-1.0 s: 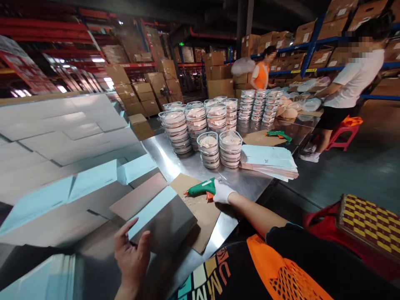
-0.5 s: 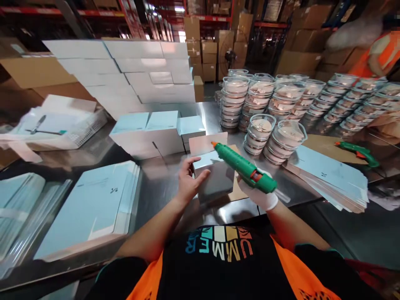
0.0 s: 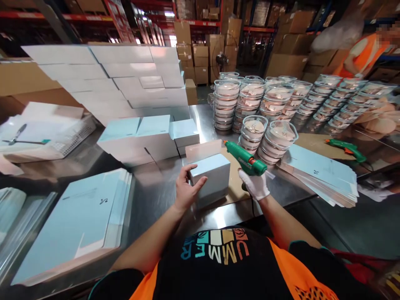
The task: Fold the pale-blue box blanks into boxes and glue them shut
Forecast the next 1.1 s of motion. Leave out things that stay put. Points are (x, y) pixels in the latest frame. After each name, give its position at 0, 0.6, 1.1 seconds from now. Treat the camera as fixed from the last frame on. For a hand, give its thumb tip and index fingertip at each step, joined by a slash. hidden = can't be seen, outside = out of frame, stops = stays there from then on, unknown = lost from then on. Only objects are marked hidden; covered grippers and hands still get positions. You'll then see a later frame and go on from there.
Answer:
green hot glue gun: (245, 157) (244, 167) (244, 167)
pale-blue cardboard box: (210, 174) (212, 181) (204, 185)
left hand: (206, 176)/(196, 167) (200, 180)/(197, 170) (200, 185)/(202, 177)
right hand: (235, 167)/(238, 172) (220, 162)/(218, 153) (219, 181)/(216, 176)

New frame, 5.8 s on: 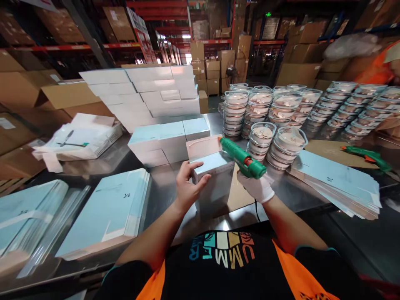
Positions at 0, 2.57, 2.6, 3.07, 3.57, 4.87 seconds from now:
green hot glue gun: (241, 157) (241, 173) (241, 173) (241, 173) (241, 173) (241, 167)
pale-blue cardboard box: hidden (205, 154) (204, 156) (206, 163) hidden (211, 179)
clear round plastic container: hidden (258, 153) (255, 154) (254, 142) hidden hidden
left hand: (209, 172)/(202, 164) (199, 181)/(188, 164) (198, 181)/(187, 164) (198, 184)/(187, 168) unknown
right hand: (234, 169)/(239, 172) (237, 154)/(242, 149) (241, 156)/(246, 151) (274, 140)/(268, 137) (241, 177)/(242, 157) (242, 180)/(241, 175)

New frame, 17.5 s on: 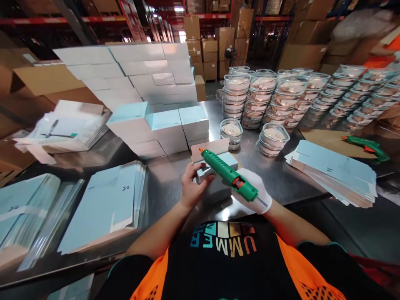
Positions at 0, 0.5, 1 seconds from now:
green hot glue gun: (227, 173) (251, 156) (243, 176)
right hand: (232, 182)/(230, 181) (243, 170)/(243, 172) (236, 159)/(233, 154)

